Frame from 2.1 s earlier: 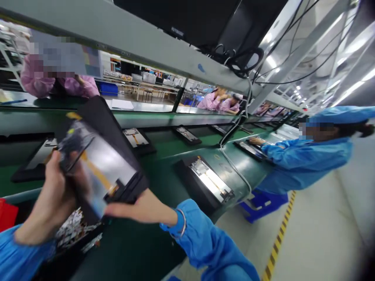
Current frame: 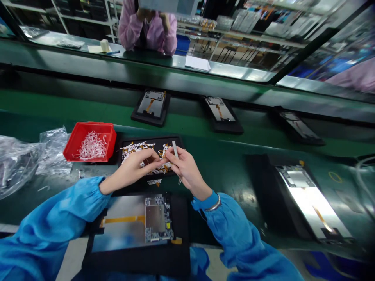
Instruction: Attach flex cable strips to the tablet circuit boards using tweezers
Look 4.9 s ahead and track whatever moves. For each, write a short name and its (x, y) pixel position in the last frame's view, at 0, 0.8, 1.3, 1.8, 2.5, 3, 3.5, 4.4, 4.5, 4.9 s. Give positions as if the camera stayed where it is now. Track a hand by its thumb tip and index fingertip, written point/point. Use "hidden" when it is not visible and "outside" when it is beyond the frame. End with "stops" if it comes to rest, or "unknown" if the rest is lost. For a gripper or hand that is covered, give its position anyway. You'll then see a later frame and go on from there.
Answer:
metal tweezers: (176, 156) (179, 171) (175, 181) (171, 188) (177, 197) (179, 179) (181, 178) (190, 182) (207, 205) (197, 256)
white flex cable strip with orange tab: (163, 159) (162, 176) (154, 191) (157, 193) (157, 194) (163, 195) stops
left hand: (163, 162)/(157, 165) (166, 180)/(160, 179) (147, 189)/(137, 196) (113, 160)/(110, 160) (148, 197)/(155, 197) (156, 202)/(162, 200) (164, 194)/(165, 192) (153, 208)/(163, 203) (154, 209)/(165, 203) (175, 239)/(168, 226)
right hand: (166, 151)/(168, 155) (162, 176)/(164, 177) (165, 187)/(159, 191) (167, 192)/(160, 193) (166, 198)/(160, 197) (172, 176)/(178, 179) (170, 182)/(179, 179) (184, 180)/(188, 185) (203, 197)/(200, 211) (182, 247)/(182, 246)

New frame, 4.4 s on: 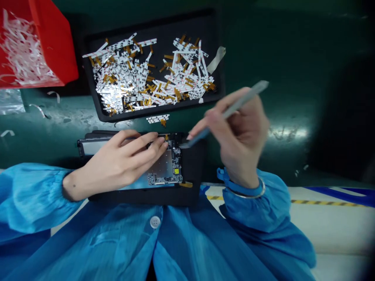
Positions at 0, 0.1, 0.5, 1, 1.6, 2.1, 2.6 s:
metal tweezers: (226, 114) (252, 157) (208, 201) (190, 209) (187, 207) (188, 207) (189, 199)
left hand: (151, 157)/(166, 149) (151, 158)/(169, 149) (181, 187)/(173, 173) (163, 166)/(158, 167) (161, 165)/(158, 166) (162, 165)/(159, 166) (161, 172)/(163, 170)
right hand: (210, 111)/(218, 121) (246, 144)/(231, 165) (188, 190)/(190, 191) (178, 189)/(174, 190) (177, 188)/(175, 189) stops

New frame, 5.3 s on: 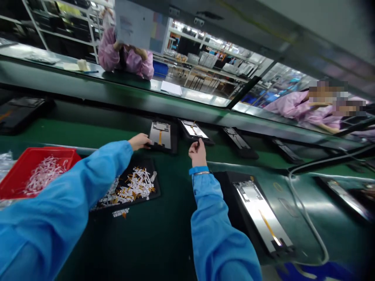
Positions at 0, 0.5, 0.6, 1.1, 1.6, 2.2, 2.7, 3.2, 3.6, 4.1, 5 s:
tablet assembly on black foam pad: (161, 136) (170, 154) (170, 154) (170, 154) (170, 154) (170, 154) (170, 154) (170, 154) (170, 154) (170, 154) hidden
tablet assembly on black foam pad: (194, 130) (198, 126) (190, 131) outside (95, 269) stops
metal tweezers: hidden (199, 164) (190, 166) (142, 181) (132, 193) (142, 212) (144, 228) (143, 229) (144, 218) (144, 216) (151, 209)
white flex cable strip with orange tab: hidden hidden hidden hidden (126, 192) (115, 220) (128, 227) (125, 228) (130, 227) (131, 225) (136, 230)
left hand: (158, 133)/(157, 136) (170, 118)/(173, 129) (162, 110)/(171, 123) (122, 267)/(114, 247) (121, 201)/(121, 204) (98, 223)/(99, 229) (93, 220)/(98, 214) (112, 224)/(120, 221) (113, 235)/(125, 230) (115, 233)/(126, 227) (134, 235)/(140, 223)
right hand: (198, 136)/(194, 137) (205, 140)/(204, 150) unknown

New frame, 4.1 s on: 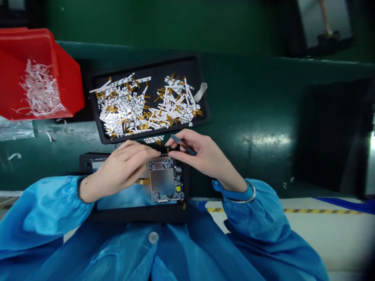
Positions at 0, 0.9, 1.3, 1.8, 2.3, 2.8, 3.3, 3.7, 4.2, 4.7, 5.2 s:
metal tweezers: (183, 144) (198, 136) (199, 135) (198, 137) (201, 136) (201, 136) (229, 199) (199, 220) (194, 218) (185, 215) (185, 220)
white flex cable strip with orange tab: (165, 152) (173, 158) stops
left hand: (147, 160)/(160, 155) (172, 164)/(179, 152) (172, 162)/(178, 153) (171, 161)/(179, 154) (158, 174)/(170, 165) (157, 173)/(173, 164) (155, 173)/(170, 167) (178, 203)/(175, 189) (173, 193)/(169, 192) (176, 200)/(172, 192) (175, 190)/(171, 192)
right hand: (169, 154)/(167, 148) (178, 147)/(193, 137) (179, 144)/(190, 134) (176, 146)/(194, 137) (177, 147)/(195, 137) (175, 151)/(190, 140) (208, 193)/(204, 199) (186, 207)/(183, 209) (184, 209)/(181, 210) (180, 208)/(178, 204) (181, 207)/(178, 208)

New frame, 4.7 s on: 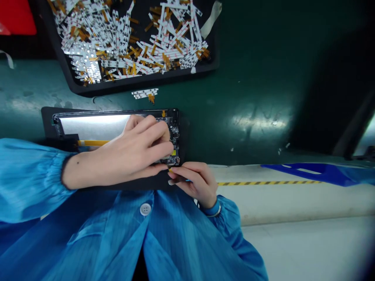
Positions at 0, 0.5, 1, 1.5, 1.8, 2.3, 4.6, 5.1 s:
tablet assembly on black foam pad: (115, 142) (115, 142) (115, 142) (115, 142) (115, 142) (115, 142) (121, 143) (113, 166)
metal tweezers: (178, 180) (177, 185) (172, 181) (174, 177) (176, 178) (172, 177) (193, 157) (198, 155)
white flex cable strip with orange tab: (163, 113) (163, 113) (163, 113) (163, 113) (163, 113) (163, 113) (161, 110) (150, 121)
left hand: (168, 162)/(164, 155) (168, 151)/(163, 154) (168, 152)/(162, 154) (165, 153)/(162, 155) (163, 156)/(165, 161) (162, 154)/(164, 159) unknown
right hand: (172, 174)/(170, 169) (173, 172)/(170, 173) (172, 172)/(170, 173) (172, 171)/(170, 170) (171, 171)/(168, 170) (171, 174)/(169, 171) (173, 165)/(184, 156) (182, 164)/(188, 150)

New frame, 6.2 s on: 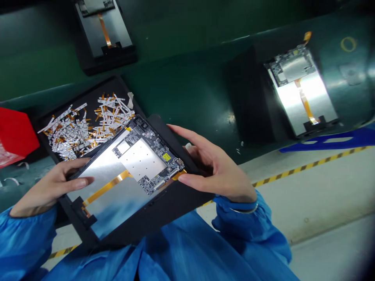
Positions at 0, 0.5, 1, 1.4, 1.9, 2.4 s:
tablet assembly on black foam pad: (124, 178) (136, 178) (143, 180) (145, 179) stops
metal tweezers: (195, 155) (187, 163) (187, 163) (186, 163) stops
white flex cable strip with orange tab: (128, 129) (132, 143) (140, 146) stops
left hand: (101, 180)/(101, 163) (109, 181)/(104, 174) (174, 177)/(167, 180) (169, 173)/(170, 175) (151, 164)/(160, 165) (154, 164)/(164, 167)
right hand: (176, 179)/(167, 127) (171, 184)/(166, 139) (172, 183)/(168, 148) (170, 180)/(167, 148) (168, 179)/(166, 149) (167, 176)/(168, 151)

